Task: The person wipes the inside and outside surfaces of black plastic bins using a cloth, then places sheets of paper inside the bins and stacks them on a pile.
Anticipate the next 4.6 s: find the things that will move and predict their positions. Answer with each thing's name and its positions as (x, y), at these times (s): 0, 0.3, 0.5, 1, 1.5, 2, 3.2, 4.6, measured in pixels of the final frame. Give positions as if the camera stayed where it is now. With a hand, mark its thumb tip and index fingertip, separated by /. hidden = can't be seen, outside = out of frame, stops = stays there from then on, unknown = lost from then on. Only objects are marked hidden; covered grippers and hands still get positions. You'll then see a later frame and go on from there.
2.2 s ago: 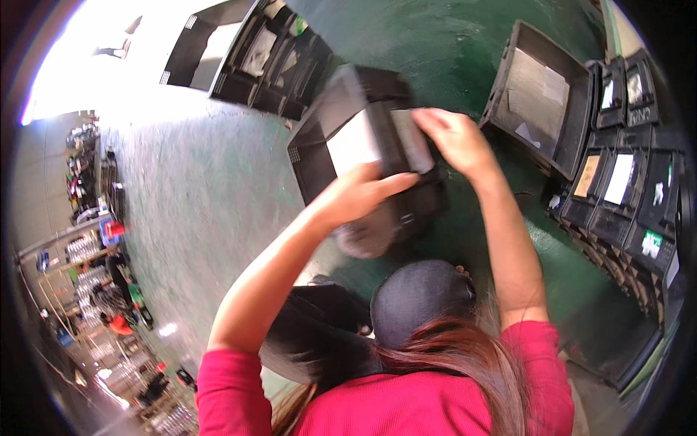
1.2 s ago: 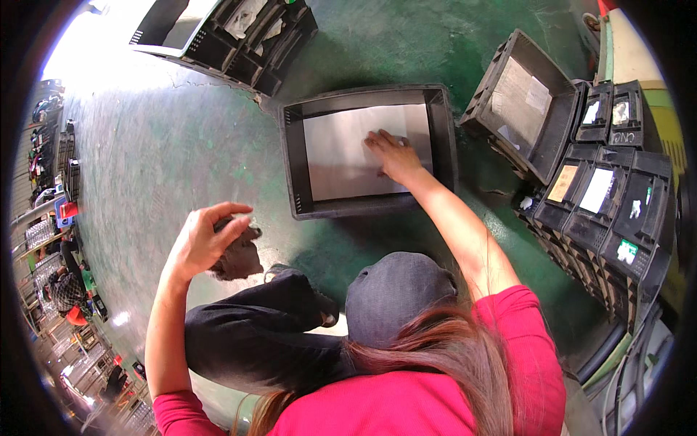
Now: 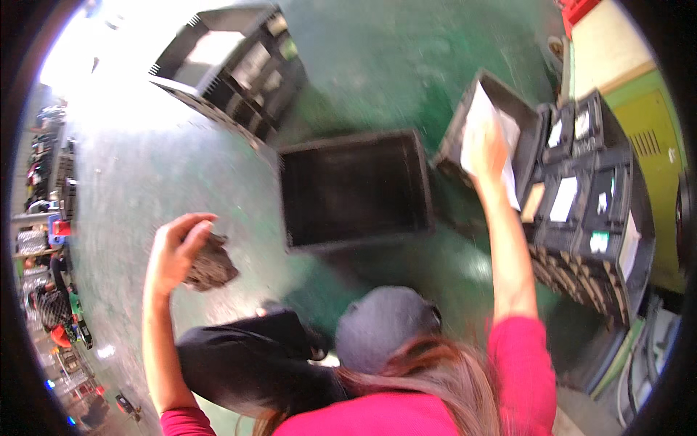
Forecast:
black plastic bin: (354, 190) (359, 189) (333, 184) (368, 178) (399, 148) (354, 190) (367, 197) (374, 195)
gray-brown cloth: (209, 263) (215, 243) (192, 246) (199, 235) (212, 217) (136, 108) (408, 167) (330, 229)
left hand: (207, 226)/(210, 222) (212, 201)/(216, 194) (187, 203)/(186, 202) (194, 193)/(199, 199) (146, 166)/(155, 171) unknown
right hand: (463, 134)/(469, 124) (385, 246)/(396, 234) (393, 198)/(408, 203) (418, 190)/(399, 193) (482, 164)/(464, 170) (376, 247)/(388, 238) (404, 183)/(410, 162) (336, 237)/(328, 230)

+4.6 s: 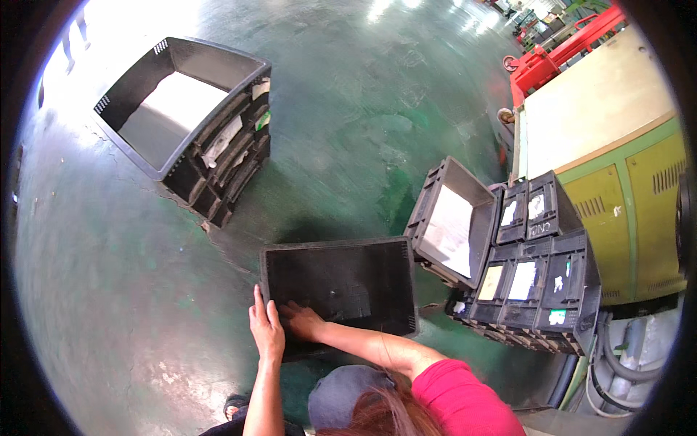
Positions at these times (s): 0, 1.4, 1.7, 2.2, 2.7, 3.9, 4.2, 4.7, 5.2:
black plastic bin: (340, 292) (343, 285) (342, 289) (339, 276) (341, 274) (343, 287) (345, 282) (334, 285) (343, 291)
gray-brown cloth: (288, 319) (338, 267) (378, 309) (292, 314) (259, 270) (409, 326) (292, 337) (376, 328) (328, 337)
left hand: (270, 302)/(255, 285) (273, 295)/(259, 276) (274, 294)/(258, 274) (257, 289)/(262, 278) (245, 286)/(276, 279) (277, 298)/(260, 271) (280, 292)/(263, 266) (270, 287)/(249, 267) (352, 302)/(350, 303)
right hand: (295, 327)/(286, 320) (346, 255)/(340, 244) (389, 302)/(382, 292) (299, 317)/(291, 301) (264, 264)/(259, 255) (410, 329)/(413, 321) (297, 350)/(298, 343) (376, 336)/(381, 328) (439, 228)/(457, 212)

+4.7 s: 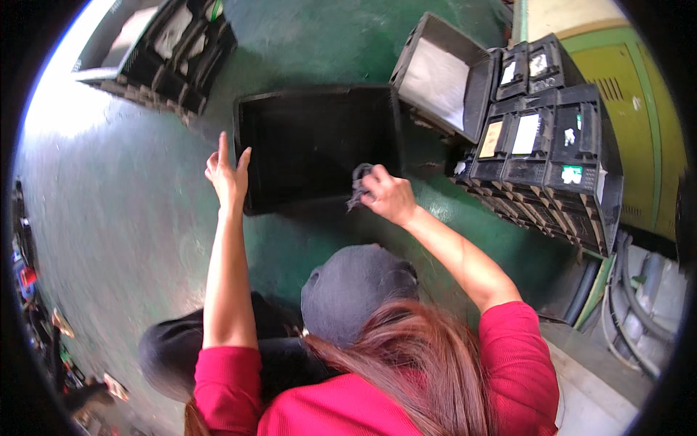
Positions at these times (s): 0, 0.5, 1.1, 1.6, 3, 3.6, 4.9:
black plastic bin: (318, 147) (322, 146) (322, 146) (322, 146) (322, 146) (322, 146) (324, 125)
gray-brown cloth: (360, 185) (271, 161) (164, 270) (166, 261) (148, 263) (142, 275) (152, 232)
white paper sheet: (436, 83) (436, 83) (424, 82) (457, 78) (385, 112) (326, 154) (124, 6)
left hand: (246, 151)/(223, 135) (294, 119)/(303, 131) (132, 231)/(152, 219) (136, 223)/(154, 209) (129, 243)/(149, 210) (122, 261)/(139, 224) (150, 203)/(159, 183)
right hand: (362, 194)/(366, 185) (430, 85)/(452, 74) (407, 102)/(437, 89) (458, 81)/(453, 76) (384, 60)/(376, 57) (389, 120)/(384, 115) (410, 141)/(414, 136)

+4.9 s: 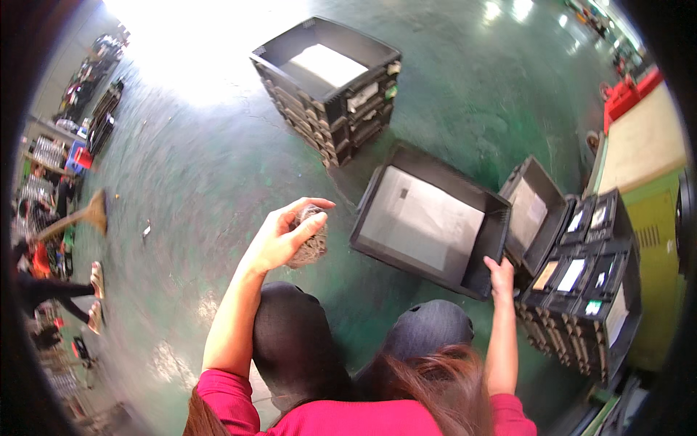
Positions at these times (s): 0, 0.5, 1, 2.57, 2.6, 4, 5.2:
black plastic bin: (431, 223) (359, 61) (307, 37) (350, 47) stops
black plastic bin with green sticker: (612, 294) (612, 294) (612, 294) (659, 268) (648, 251) (405, 215) (415, 233)
gray-brown cloth: (309, 238) (328, 224) (319, 225) (337, 237) (336, 236) (349, 252) (265, 272)
left hand: (325, 219)/(331, 209) (340, 213)/(341, 202) (329, 212)/(332, 203) (351, 212)/(354, 207) (350, 210)/(353, 205) (380, 227)/(377, 222) (382, 260)/(377, 247)
right hand: (486, 258)/(489, 255) (428, 79)/(431, 91) (361, 33)/(371, 49) unknown

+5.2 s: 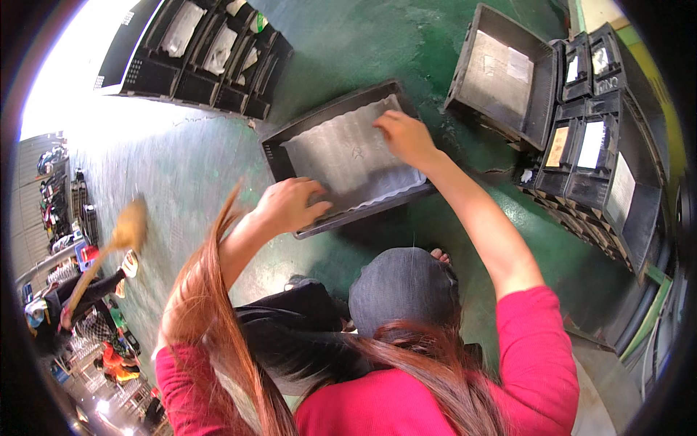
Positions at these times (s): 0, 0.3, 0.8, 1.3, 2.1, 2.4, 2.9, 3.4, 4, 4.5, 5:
black plastic bin with green sticker: (348, 158) (342, 165) (342, 165) (342, 165) (347, 120) (379, 123) (341, 95) (338, 131) (367, 133) (348, 134) (350, 133)
gray-brown cloth: (234, 269) (230, 275) (223, 248) (207, 252) (187, 264) (193, 247) (161, 198) (269, 138) (362, 105) (386, 108) (413, 103)
wavy translucent white sheet: (351, 156) (344, 159) (360, 97) (496, 183) (454, 204) stops
left hand: (327, 206)/(319, 192) (239, 270)/(234, 263) (227, 235)/(223, 224) (206, 237)/(205, 226) (162, 242)/(180, 233) (167, 225)/(182, 206) (96, 190)/(109, 173) unknown
right hand: (382, 137)/(376, 124) (380, 190)/(349, 146) (420, 82)/(414, 71) (526, 212)/(523, 198) (445, 124)/(423, 126) (434, 151)/(415, 147) (430, 114)/(426, 117) (391, 181)/(395, 171) (346, 144)/(336, 121) (368, 112)/(373, 108) (409, 105)/(410, 98)

